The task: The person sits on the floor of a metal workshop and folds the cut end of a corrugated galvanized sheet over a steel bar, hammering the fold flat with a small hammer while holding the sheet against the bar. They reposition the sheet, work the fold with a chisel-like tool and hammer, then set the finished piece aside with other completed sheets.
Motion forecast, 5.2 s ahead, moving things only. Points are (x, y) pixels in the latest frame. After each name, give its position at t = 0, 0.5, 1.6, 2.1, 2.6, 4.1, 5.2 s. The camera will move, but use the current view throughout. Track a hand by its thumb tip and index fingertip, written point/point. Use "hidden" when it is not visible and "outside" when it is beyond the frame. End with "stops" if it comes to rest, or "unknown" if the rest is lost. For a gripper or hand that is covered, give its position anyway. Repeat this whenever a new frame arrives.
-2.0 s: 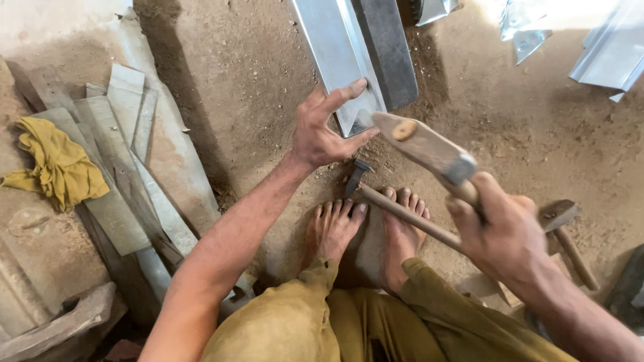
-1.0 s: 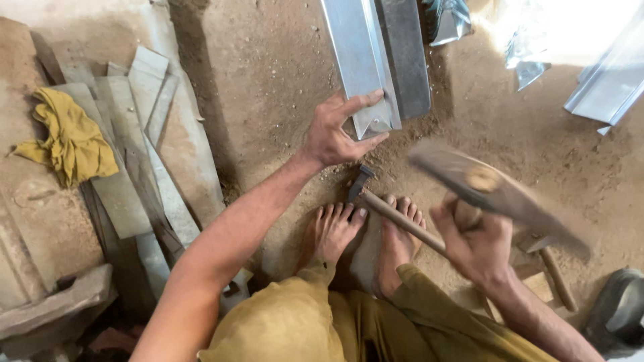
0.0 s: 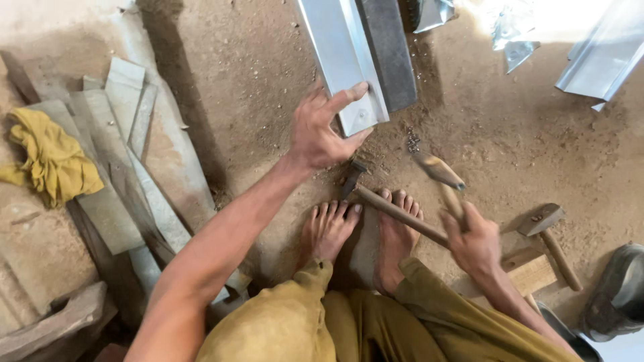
folded galvanized metal sheet: (342, 55) (381, 58) (385, 56) (414, 63) (348, 26) (372, 26) (373, 21)
hammer with long tapered head: (450, 196) (505, 211) (505, 211) (505, 211) (505, 211) (462, 178) (473, 186)
left hand: (371, 130)/(369, 86) (369, 112)/(392, 61) (362, 71)/(369, 22) (427, 26)/(420, 27) (367, 145)/(392, 60) (392, 126)/(409, 54) (390, 125)/(410, 56)
right hand: (443, 212)/(451, 214) (418, 138)/(415, 126) (399, 114)/(426, 76) (416, 78)/(406, 72) (384, 112)/(376, 107) (459, 197)/(473, 204) (466, 205)/(464, 208)

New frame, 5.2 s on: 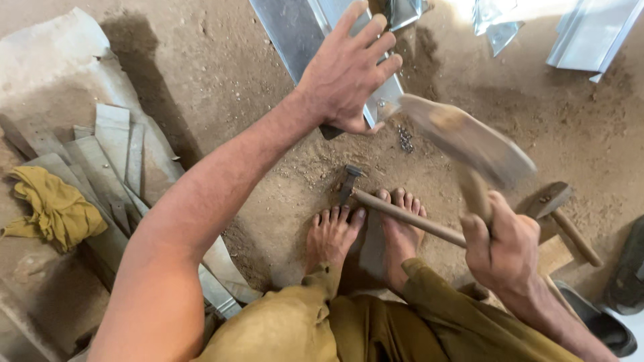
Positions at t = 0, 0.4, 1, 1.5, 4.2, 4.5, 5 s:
folded galvanized metal sheet: (344, 25) (344, 33) (350, 23) (346, 8) (274, 2) outside outside
hammer with long tapered head: (469, 176) (463, 192) (481, 190) (578, 115) (532, 175) stops
small square-faced cross-peen hammer: (402, 215) (402, 215) (402, 215) (402, 215) (395, 159) (400, 201) (400, 201)
left hand: (377, 125)/(387, 54) (376, 127)/(388, 53) (377, 123)/(387, 52) (377, 120)/(385, 53) (406, 6)/outside (407, 4)/(348, 4) outside
right hand: (461, 199)/(461, 200) (456, 197)/(461, 191) (470, 211)/(485, 220) (508, 176)/(501, 186) (371, 157)/(364, 117) (411, 152)/(419, 125) (459, 114)/(491, 73)

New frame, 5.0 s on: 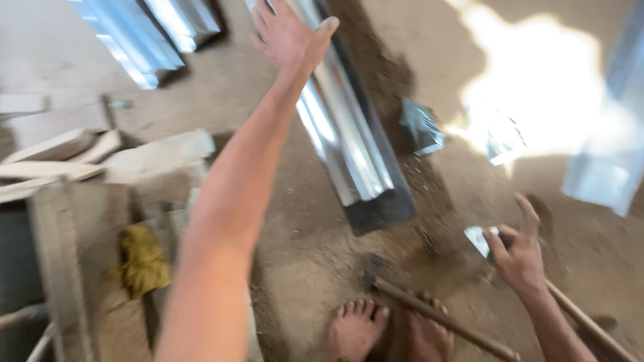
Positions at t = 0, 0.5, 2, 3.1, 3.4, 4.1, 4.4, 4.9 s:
folded galvanized metal sheet: (327, 111) (341, 108) (336, 146) (348, 156) (347, 161) (347, 197) stops
small square-faced cross-peen hammer: (428, 310) (428, 310) (428, 310) (462, 265) (454, 245) (417, 318) stops
small triangular metal piece: (478, 239) (492, 237) hidden hidden hidden hidden hidden (376, 243)
left hand: (334, 24)/outside (316, 63)/(337, 53) (390, 264)/(397, 214) (380, 224)/(371, 198) (376, 223)/(370, 199) (385, 266)/(379, 248) (386, 263)/(359, 223) (387, 248)/(372, 213)
right hand: (485, 231)/(514, 199) (486, 250)/(497, 218) (388, 293)/(450, 223) (447, 243)/(473, 252) (448, 219)/(461, 225) (400, 295)/(405, 261) (375, 248)/(372, 246) (440, 240)/(437, 231)

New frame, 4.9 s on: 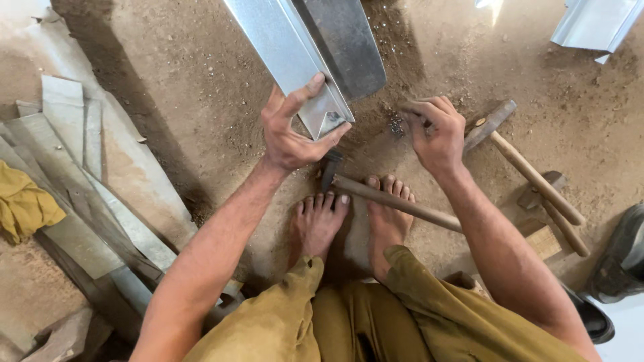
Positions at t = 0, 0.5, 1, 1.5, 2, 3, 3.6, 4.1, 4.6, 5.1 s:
folded galvanized metal sheet: (287, 55) (286, 54) (276, 55) (285, 48) (282, 40) (287, 30) (286, 31) (291, 32) (282, 17) (276, 21)
hammer with long tapered head: (527, 171) (527, 171) (527, 171) (514, 168) (399, 146) (427, 143) (413, 132) (476, 172) (626, 229) (470, 103)
small triangular metal piece: (330, 123) (329, 120) (319, 120) (329, 116) (330, 112) (332, 104) (330, 105) (333, 104) (333, 102) (332, 116)
left hand: (344, 128)/(322, 81) (344, 126)/(320, 79) (336, 122)/(313, 75) (340, 120)/(321, 75) (337, 119)/(320, 74) (349, 111)/(328, 63) (348, 110)/(326, 63) (348, 111)/(325, 63) (348, 112)/(326, 63) (347, 125)/(325, 75)
right hand: (404, 113)/(401, 101) (394, 107)/(400, 105) (386, 101)/(393, 101) (511, 186)/(525, 182) (413, 177)/(430, 175) (435, 170)/(442, 177) (422, 171)/(440, 171) (458, 186)/(476, 173) outside (442, 161)/(447, 178)

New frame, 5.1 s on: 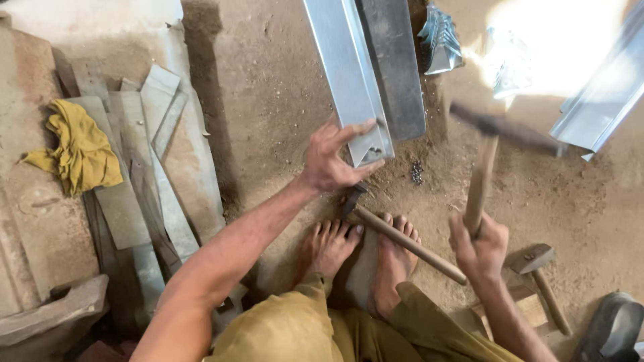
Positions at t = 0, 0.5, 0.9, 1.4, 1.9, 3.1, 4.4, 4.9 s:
folded galvanized metal sheet: (347, 75) (351, 95) (350, 94) (352, 100) (351, 102) (357, 97) (356, 100) (352, 86)
hammer with long tapered head: (483, 171) (426, 222) (415, 198) (438, 205) (445, 212) (420, 195) (429, 210) (479, 244)
small triangular metal piece: (371, 156) (371, 160) (373, 165) (375, 170) (376, 179) hidden hidden hidden
left hand: (381, 166)/(375, 123) (375, 171)/(374, 131) (378, 172)/(375, 133) (384, 178)/(379, 141) (386, 177)/(381, 141) (380, 160)/(378, 125) (374, 160)/(373, 127) (384, 149)/(385, 116)
right hand: (453, 215)/(455, 231) (431, 241)/(435, 241) (431, 231)/(433, 234) (441, 235)/(447, 242) (446, 238)/(453, 246) (433, 227)/(440, 232) (427, 224)/(433, 226) (475, 260)/(485, 267)

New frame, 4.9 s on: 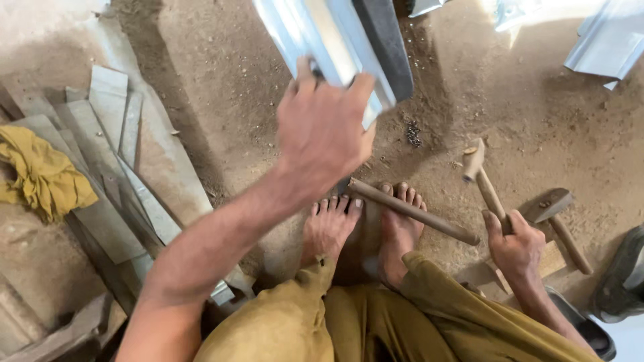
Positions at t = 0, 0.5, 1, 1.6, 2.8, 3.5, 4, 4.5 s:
folded galvanized metal sheet: (320, 45) (344, 12) (331, 17) (346, 29) (321, 75) (326, 67) (300, 75) (317, 70)
small square-faced cross-peen hammer: (401, 206) (401, 206) (394, 202) (458, 144) (396, 202) stops
left hand: (368, 114)/(364, 75) (383, 106)/(368, 39) (357, 90)/(352, 59) (357, 105)/(359, 64) (369, 149)/(348, 101) (372, 134)/(355, 88) (351, 145)/(331, 92) (359, 125)/(343, 76)
right hand: (485, 215)/(497, 219) (447, 180)/(459, 163) (395, 209)/(413, 199) (458, 105)/(485, 111) (355, 139)/(353, 137) (422, 147)/(420, 139) (399, 150)/(400, 136) (407, 131)/(415, 111)

